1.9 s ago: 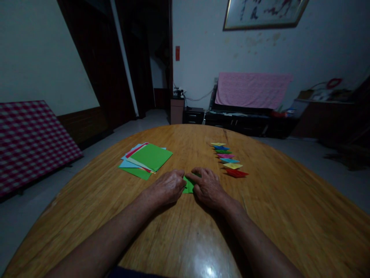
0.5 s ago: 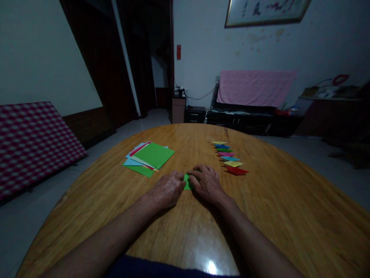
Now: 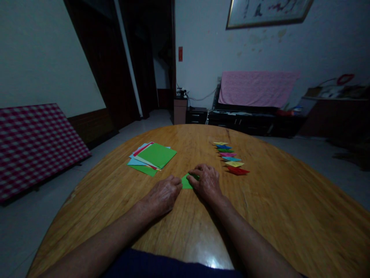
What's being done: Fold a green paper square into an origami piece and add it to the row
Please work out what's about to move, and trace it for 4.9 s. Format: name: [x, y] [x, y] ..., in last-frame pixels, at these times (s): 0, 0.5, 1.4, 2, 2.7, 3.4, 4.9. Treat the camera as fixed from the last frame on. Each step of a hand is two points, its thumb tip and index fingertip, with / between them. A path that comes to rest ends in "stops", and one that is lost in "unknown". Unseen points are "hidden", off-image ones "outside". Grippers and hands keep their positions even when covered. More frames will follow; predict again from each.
green folded origami paper: [187, 182] [186, 182] [184, 183] [189, 184] [196, 180] stops
left hand: [178, 190]/[180, 194] [181, 171]/[183, 165] [178, 179]/[182, 164] [190, 170]/[191, 165] [189, 174]/[191, 172] stops
right hand: [189, 176]/[189, 173] [189, 176]/[189, 173] [190, 178]/[189, 173] [191, 177]/[190, 173] [203, 176]/[206, 173] [206, 174]/[207, 175] [205, 171]/[204, 162]

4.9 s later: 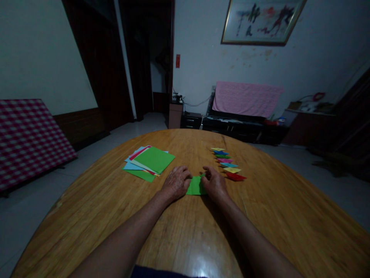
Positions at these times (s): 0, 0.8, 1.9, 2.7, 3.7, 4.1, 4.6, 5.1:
right hand: [204, 176]/[203, 167] [201, 179]/[195, 175] [206, 182]/[207, 183] [199, 180]/[203, 168] [201, 186]/[197, 185] stops

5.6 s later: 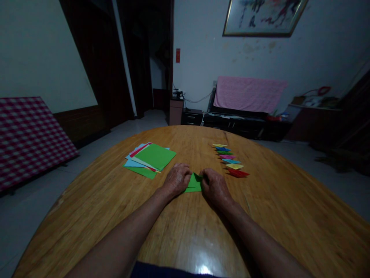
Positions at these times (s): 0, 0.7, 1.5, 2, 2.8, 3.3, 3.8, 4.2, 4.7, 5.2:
right hand: [205, 180]/[200, 178] [201, 176]/[198, 175] [202, 177]/[197, 176] [202, 182]/[195, 180] [202, 184]/[193, 181] [202, 185]/[193, 181] [202, 185]/[194, 181] [202, 185]/[193, 181] [199, 189]/[193, 185] [200, 188]/[192, 183]

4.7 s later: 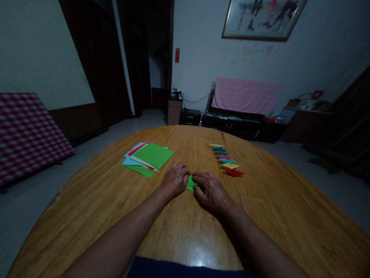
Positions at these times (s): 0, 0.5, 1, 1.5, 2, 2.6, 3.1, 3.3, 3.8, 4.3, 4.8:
right hand: [196, 187]/[190, 183] [197, 186]/[190, 182] [198, 186]/[188, 182] [197, 187]/[188, 182] [198, 187]/[189, 184] [198, 187]/[191, 185] [197, 185]/[190, 184] [197, 185]/[190, 183] [199, 187]/[191, 185] [198, 185]/[197, 177] [199, 188]/[197, 181]

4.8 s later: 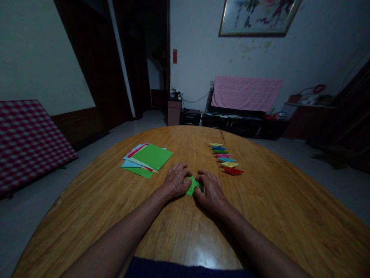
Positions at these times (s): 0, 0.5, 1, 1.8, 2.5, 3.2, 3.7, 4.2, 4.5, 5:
green folded origami paper: [193, 186] [191, 189] [190, 193] [194, 190] [194, 194] [194, 199] stops
left hand: [189, 180]/[191, 175] [188, 180]/[191, 176] [189, 178]/[190, 181] [192, 175]/[192, 179] [194, 179]/[189, 182] [191, 183]/[191, 184] stops
right hand: [198, 187]/[196, 181] [198, 187]/[196, 181] [198, 179]/[195, 183] [197, 178]/[194, 181] [196, 181]/[196, 183] [195, 184]/[196, 187] [195, 183]/[199, 189] stops

